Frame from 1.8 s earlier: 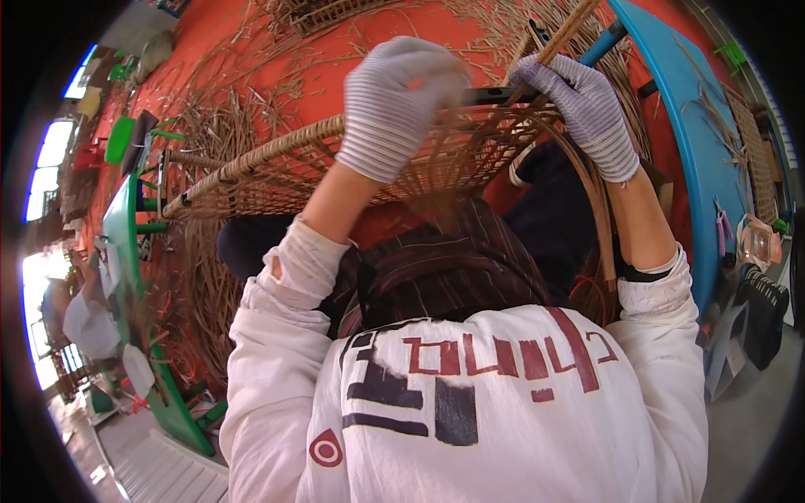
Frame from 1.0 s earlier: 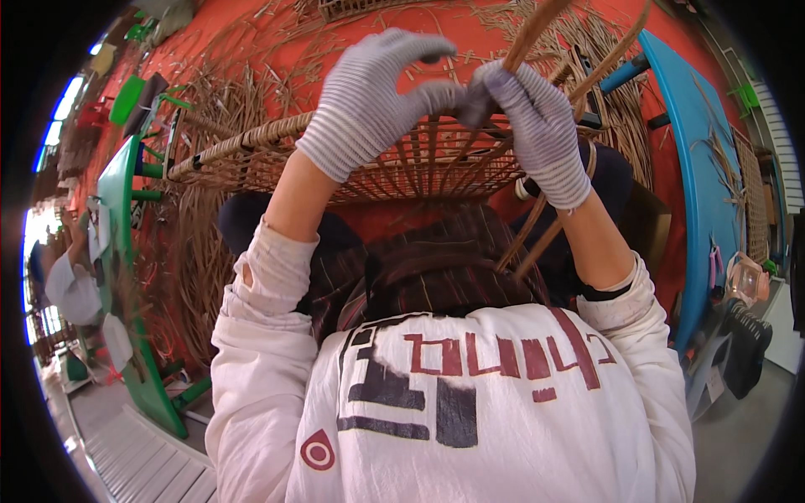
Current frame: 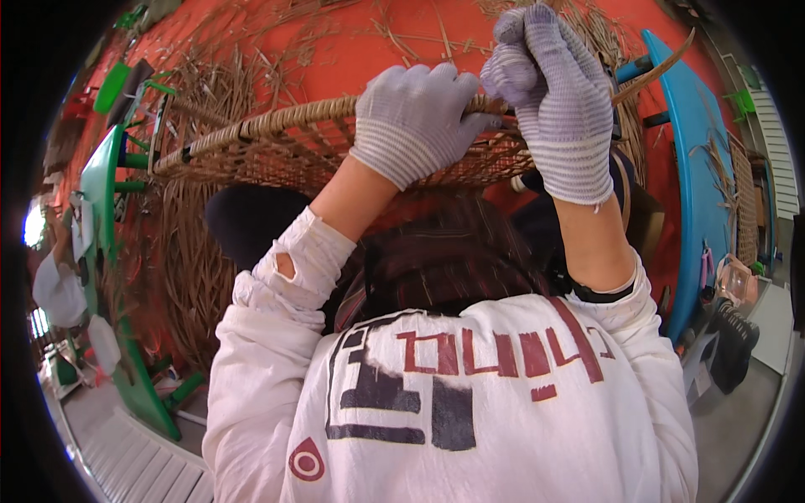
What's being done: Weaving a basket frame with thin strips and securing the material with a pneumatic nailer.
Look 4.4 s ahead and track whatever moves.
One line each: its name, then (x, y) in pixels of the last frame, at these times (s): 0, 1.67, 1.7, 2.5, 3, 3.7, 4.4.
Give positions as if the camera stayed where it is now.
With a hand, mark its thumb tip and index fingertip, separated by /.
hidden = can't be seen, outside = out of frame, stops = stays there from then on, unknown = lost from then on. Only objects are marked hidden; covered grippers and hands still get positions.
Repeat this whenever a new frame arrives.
woven basket frame: (358, 148) (379, 145) (381, 144) (372, 148) (386, 145) (379, 141) (442, 137)
thin tan weaving strip: hidden hidden hidden (524, 93) (482, 90) (466, 3) hidden
left hand: (489, 123)/(460, 97) (497, 131)/(463, 116) (500, 131)/(466, 115) (498, 131)/(460, 116) (494, 123)/(474, 91) (489, 117)/(498, 90) (485, 120)/(490, 98)
right hand: (550, 14)/(510, 35) (474, 7)/(469, 15) (481, 1)/(476, 9) outside (468, 17)/(458, 26) (459, 40)/(458, 27) (531, 158)/(539, 131)

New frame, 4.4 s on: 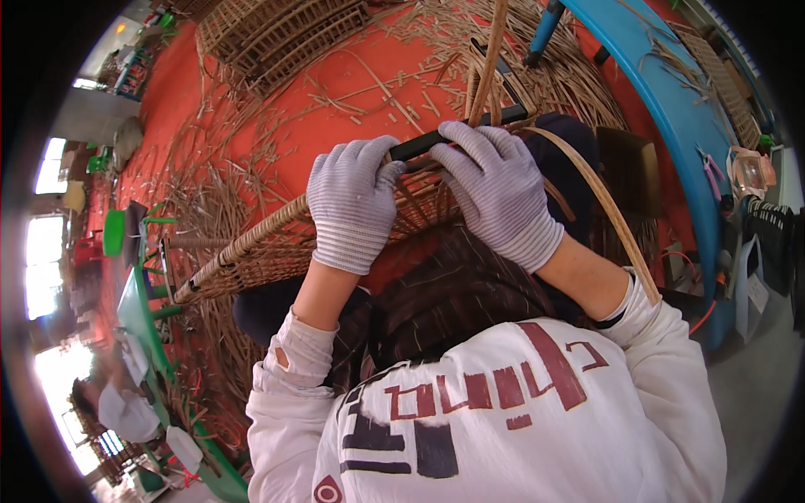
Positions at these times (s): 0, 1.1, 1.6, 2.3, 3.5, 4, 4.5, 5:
woven basket frame: (365, 201) (322, 237) (307, 241) (340, 212) (345, 226) (350, 203) (336, 177) (337, 161)
thin tan weaving strip: hidden hidden hidden hidden (423, 177) (452, 155) (315, 113) (356, 85)
left hand: (398, 164)/(391, 143) (424, 177)/(419, 157) (427, 172)/(417, 156) (402, 169)/(400, 149) (417, 172)/(404, 149) (411, 148)/(393, 135) (330, 102)/(312, 100) (350, 84)/(332, 94)
right hand: (452, 177)/(441, 150) (473, 195)/(464, 160) (464, 205)/(460, 161) (420, 183)/(416, 176) (445, 181)/(434, 213) (494, 156)/(464, 185) (491, 203)/(493, 197) (494, 203)/(498, 199)

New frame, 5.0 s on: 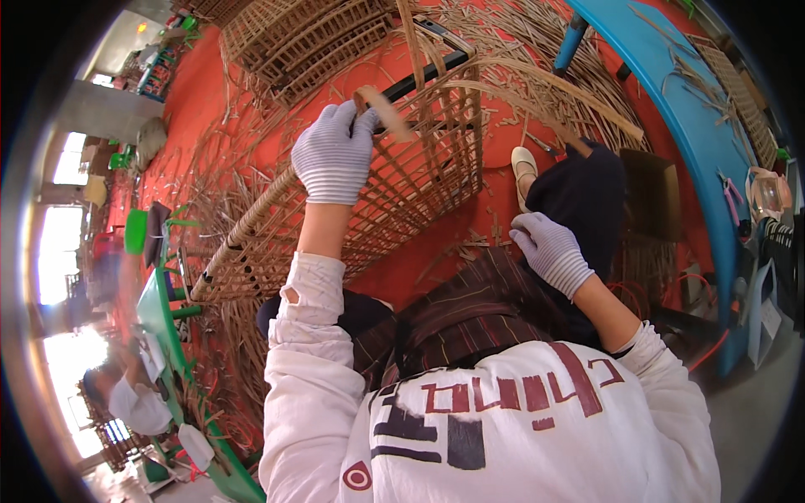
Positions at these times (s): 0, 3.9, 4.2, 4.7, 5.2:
woven basket frame: (365, 189) (372, 196) (372, 234) (366, 266) (363, 254)
thin tan weaving strip: (384, 113) (452, 143) (466, 207) (498, 278) (493, 267)
left hand: (378, 113)/(359, 121) (402, 141)/(385, 138) (422, 191)/(408, 183) (440, 234)/(425, 211) (434, 222)/(423, 198)
right hand: (517, 232)/(521, 227) (476, 218)/(474, 216) (526, 215)/(504, 194) (484, 181)/(473, 173) (479, 173)/(461, 171)

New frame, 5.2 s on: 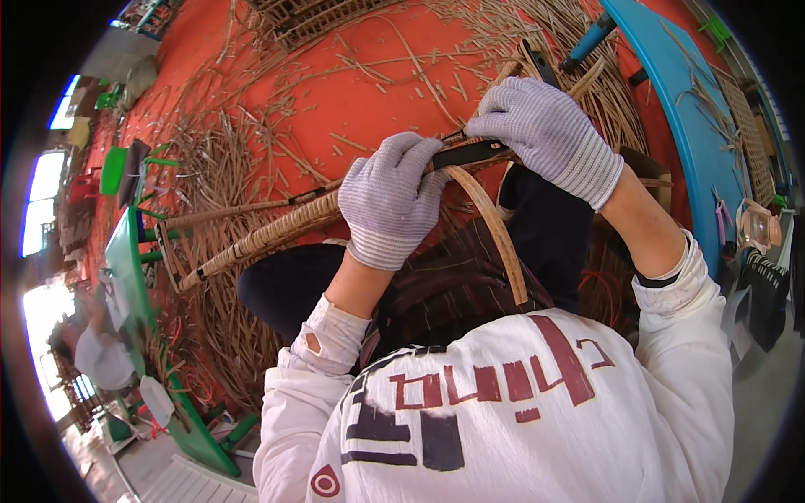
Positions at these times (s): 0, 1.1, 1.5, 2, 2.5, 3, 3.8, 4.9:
woven basket frame: (358, 195) (351, 199) (352, 204) (356, 207) (357, 200) (363, 185) (382, 174) (390, 173)
thin tan weaving strip: (494, 226) (424, 99) (442, 152) hidden hidden hidden hidden hidden
left hand: (440, 172)/(434, 145) (448, 160)/(428, 139) (452, 170)/(432, 150) (447, 172)/(436, 143) (441, 167)/(433, 140) (434, 137)/(420, 125) (428, 135)/(415, 124) (431, 160)/(422, 144)
right hand: (494, 131)/(477, 126) (428, 104)/(439, 105) (427, 135)/(443, 132) (448, 138)/(448, 136) (443, 132)/(442, 130) (476, 150)/(471, 132) (479, 172)/(475, 146) (489, 202)/(480, 175)

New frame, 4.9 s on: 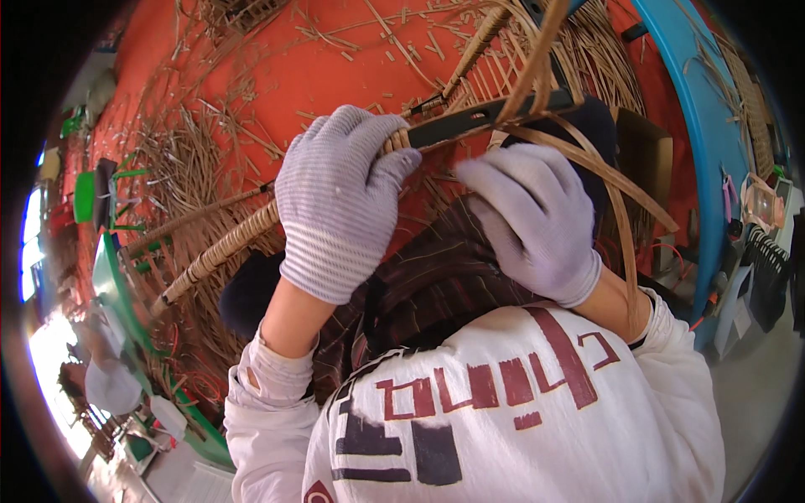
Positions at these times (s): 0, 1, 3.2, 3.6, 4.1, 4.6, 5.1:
woven basket frame: (358, 176) (336, 159) (326, 183) (334, 166) (330, 168) (328, 169) (317, 171)
left hand: (409, 153)/(395, 132) (385, 103)/(374, 83) (423, 99)/(400, 89) (413, 97)/(396, 94) (409, 84)/(393, 75) (300, 46)/(334, 21) (405, 102)/(407, 61)
right hand: (486, 201)/(475, 172) (390, 121)/(393, 112) (449, 121)/(451, 101) (426, 116)/(425, 101) (429, 115)/(427, 136) (433, 116)/(433, 137) (436, 96)/(440, 124)

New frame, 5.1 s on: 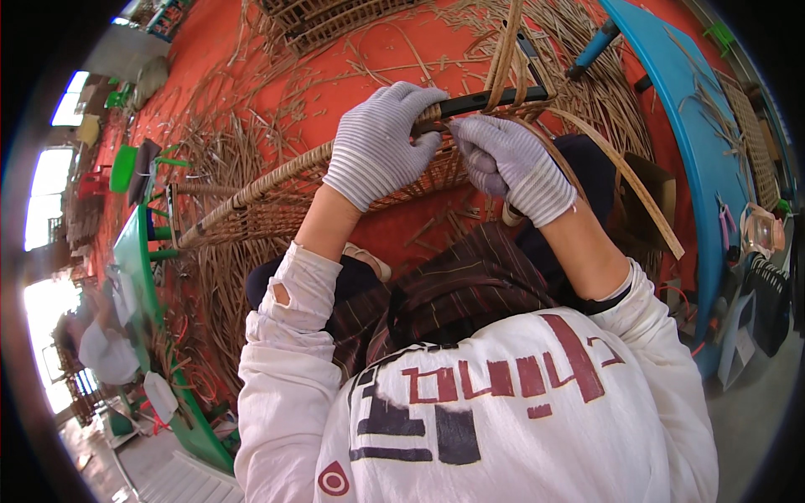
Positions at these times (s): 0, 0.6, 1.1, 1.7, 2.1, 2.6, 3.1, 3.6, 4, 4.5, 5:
woven basket frame: (365, 170) (405, 140) (418, 162) (379, 151) (380, 155) (353, 170) (351, 173) (350, 174) (347, 170) (412, 149) (402, 148)
gray pneumatic nailer: hidden hidden (729, 285) (745, 283) (760, 198) (538, 106) (527, 103) (522, 95) (513, 87) (720, 217) (726, 287)
left hand: (438, 126)/(441, 96) (450, 111)/(431, 100) (385, 103)/(384, 99) (424, 90)/(412, 91) (456, 82)/(440, 86) (462, 78)/(447, 86) (465, 74)/(446, 83) (463, 73)/(448, 82) (460, 70)/(443, 80) (426, 79)/(411, 94) (432, 83)/(418, 95)
right hand: (460, 122)/(461, 144) (591, 160)/(583, 192) (723, 260)/(728, 269) (752, 273)/(754, 273) (779, 265)/(753, 222) (536, 132)/(554, 146) (519, 108)/(545, 134) (515, 100)/(552, 131) (506, 99)/(555, 134) (717, 212)/(713, 219) (718, 290)/(728, 295)

